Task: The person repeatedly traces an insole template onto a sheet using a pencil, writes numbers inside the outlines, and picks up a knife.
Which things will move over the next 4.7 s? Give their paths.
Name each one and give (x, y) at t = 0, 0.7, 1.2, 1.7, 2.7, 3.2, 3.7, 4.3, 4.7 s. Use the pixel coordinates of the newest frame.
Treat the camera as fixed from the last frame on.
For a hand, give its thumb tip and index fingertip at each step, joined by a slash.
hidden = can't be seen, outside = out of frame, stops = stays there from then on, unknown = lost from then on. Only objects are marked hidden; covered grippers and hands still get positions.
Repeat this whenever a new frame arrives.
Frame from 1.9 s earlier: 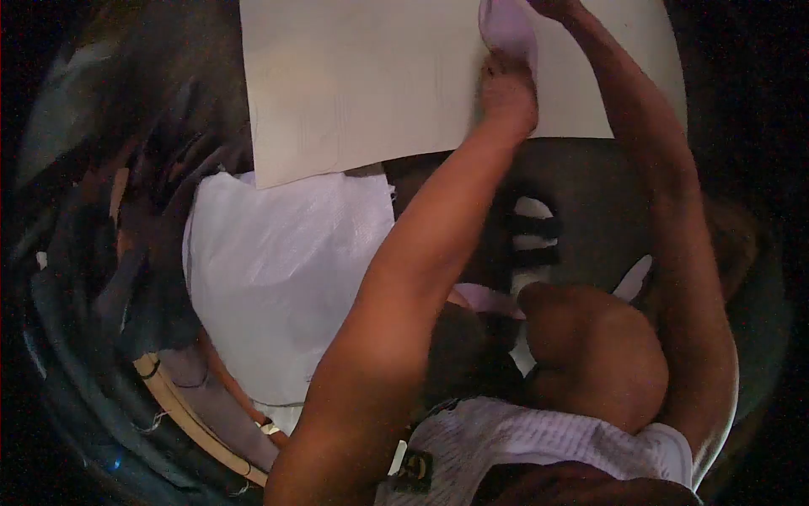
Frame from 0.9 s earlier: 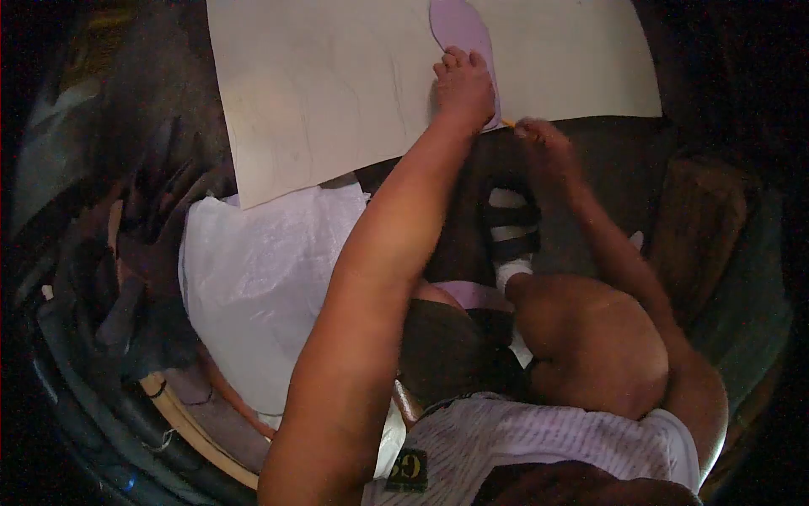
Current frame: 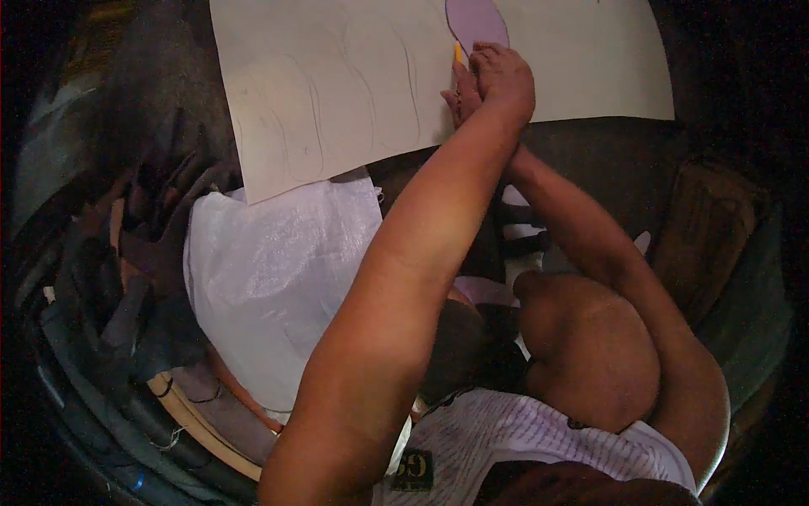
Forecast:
pink insole template: (482, 39) (485, 38) (489, 46) (497, 55) (491, 55) (491, 55) (463, 71) (467, 57) (519, 43)
yellow pencil: (458, 66) (488, 102) (508, 129) (529, 111) (551, 101) (546, 108) (536, 138) (498, 75) (570, 110)
large cream sheet: (427, 63) (427, 63) (427, 63) (427, 63) (427, 63) (430, 54) (436, 62) (454, 70) (454, 70)
left hand: (511, 80)/(493, 47) (505, 80)/(498, 60) (489, 81)/(485, 52) (491, 87)/(488, 56) (471, 115)/(430, 78) (373, 142)/(374, 151) (360, 170)/(355, 170) (477, 93)/(450, 86) (490, 57)/(489, 49)
right hand: (447, 92)/(456, 63) (484, 153)/(492, 138) (533, 152)/(518, 133) (543, 101)/(537, 103) (540, 97)/(546, 98) (543, 119)/(545, 103) (469, 111)/(499, 80) (488, 95)/(504, 66) (558, 62)/(537, 60)

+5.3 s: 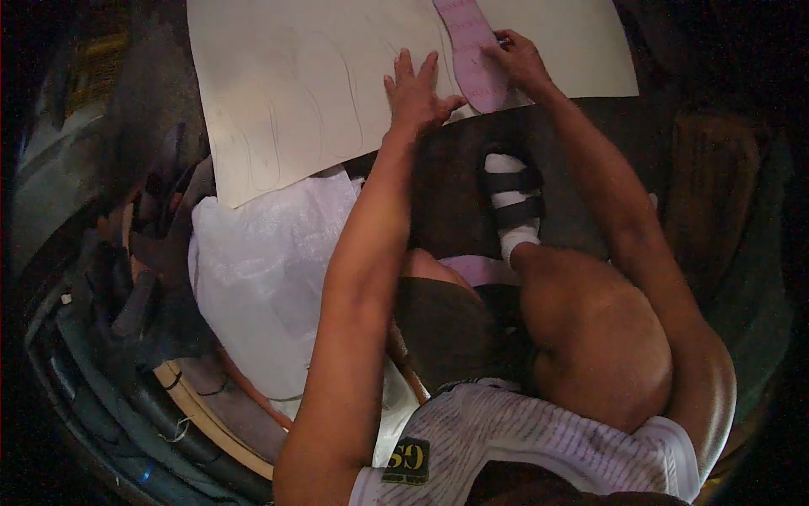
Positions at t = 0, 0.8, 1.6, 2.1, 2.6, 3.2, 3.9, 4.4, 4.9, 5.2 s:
yellow pencil: (504, 44) (510, 75) (509, 74) (509, 73) (509, 73) (508, 72) (507, 72) (540, 34) (455, 45) (461, 75)
right hand: (481, 44)/(488, 37) (506, 99)/(499, 53) (502, 99)/(497, 52) (502, 97)/(497, 50) (506, 96)/(496, 50) (501, 96)/(495, 49) (504, 92)/(495, 50) (526, 48)/(528, 34) (456, 56)/(452, 52) (465, 79)/(468, 72)

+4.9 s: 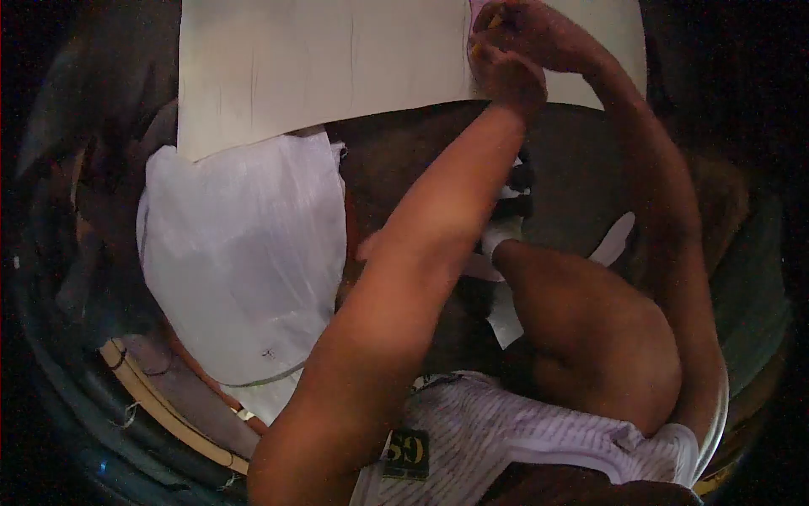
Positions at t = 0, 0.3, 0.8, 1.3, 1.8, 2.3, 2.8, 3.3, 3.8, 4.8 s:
yellow pencil: (490, 24) (483, 56) (479, 37) (474, 1) outside outside outside outside (537, 38) (540, 79)
left hand: (519, 64)/(504, 44) (527, 60)/(508, 42) (523, 48)/(504, 28) (513, 50)/(496, 28) (507, 42)/(497, 26) (503, 41)/(492, 21) (502, 42)/(491, 15) (514, 51)/(493, 19) (503, 43)/(493, 16) (487, 56)/(455, 15)
right hand: (490, 36)/(484, 30) (488, 61)/(491, 55) (481, 44)/(478, 38) outside outside outside outside outside (532, 37)/(532, 32) (527, 79)/(524, 90)

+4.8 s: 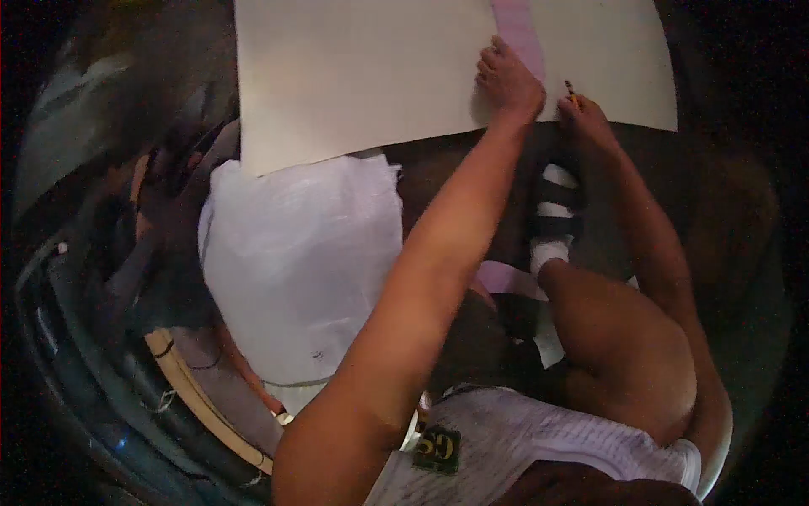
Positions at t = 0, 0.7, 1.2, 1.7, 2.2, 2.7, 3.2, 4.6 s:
pink insole template: (521, 40) (520, 45) (520, 45) (517, 40) (573, 55) (582, 61) (571, 54) (574, 56)
yellow pencil: (573, 96) (574, 95) (571, 94) (570, 95) (585, 113) (610, 53) (598, 44) (596, 106)
large cream sheet: (449, 46) (447, 42) (453, 40) (462, 36) stops
left hand: (522, 78)/(489, 41) (397, 70)/(363, 55) (404, 67)/(368, 54) (535, 95)/(486, 54) (540, 82)/(535, 63) (542, 83)/(533, 42) (564, 98)/(553, 44) (565, 98)/(557, 46)
right hand: (560, 97)/(560, 108) (561, 98)/(566, 105) (560, 98)/(563, 106) (558, 99)/(562, 106) (584, 85)/(563, 107) (595, 61)/(594, 53) (584, 50)/(592, 34) (585, 119)/(593, 90)

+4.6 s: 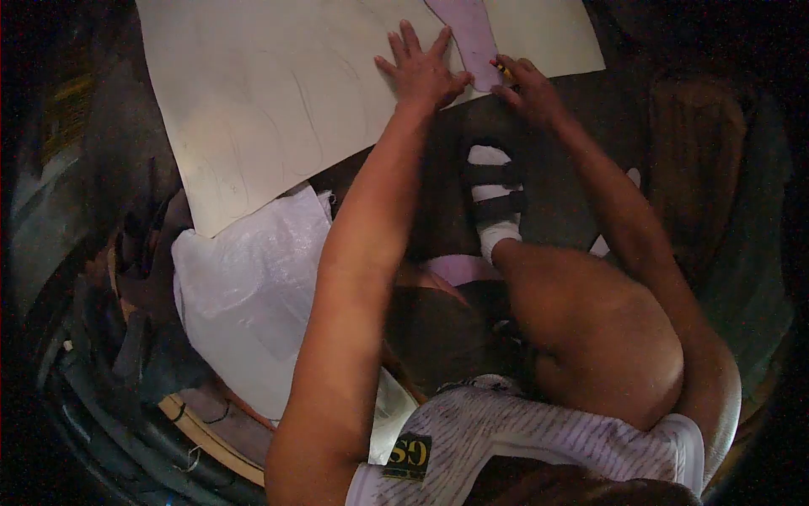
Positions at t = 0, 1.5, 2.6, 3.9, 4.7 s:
pink insole template: (471, 28) (464, 12) stops
yellow pencil: (506, 72) (533, 9) outside outside (509, 139)
left hand: (470, 76)/(447, 26) (477, 60)/(455, 17) (478, 53)/(462, 24) (475, 47)/(458, 20) (488, 49)/(470, 23)
right hand: (498, 89)/(498, 57) (520, 17)/(521, 15) outside outside (496, 133)/(487, 117)

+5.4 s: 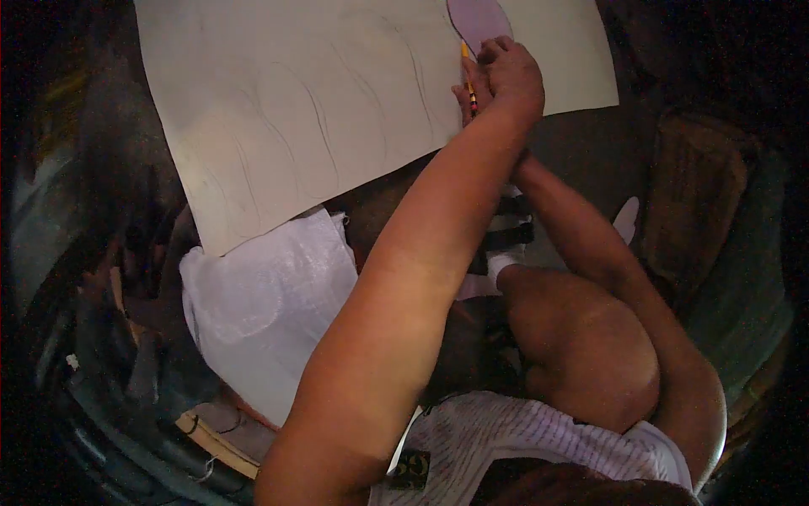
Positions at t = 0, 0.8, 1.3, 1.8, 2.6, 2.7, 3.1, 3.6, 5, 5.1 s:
pink insole template: (487, 33) (488, 32) (490, 35) (491, 36) (490, 36) (493, 40) (460, 53) (433, 64) stops
yellow pencil: (469, 78) (517, 161) (529, 126) (538, 106) (547, 89) (548, 87) (552, 79) (546, 45) (252, 105) (255, 100)
left hand: (514, 75)/(502, 57) (512, 73)/(500, 54) (502, 78)/(495, 54) (501, 81)/(495, 55) (521, 92)/(499, 46) (513, 92)/(485, 45) (458, 106)/(431, 64) (393, 152)/(356, 135) (384, 154)/(346, 138) (384, 154)/(346, 138)
right hand: (456, 88)/(467, 58) (507, 151)/(509, 143) (545, 139)/(532, 126) (553, 96)/(545, 96) (546, 0)/(549, 2) (558, 9)/(562, 8) (544, 82)/(542, 69) (562, 38)/(544, 28) (235, 120)/(239, 109) (241, 116)/(245, 105)

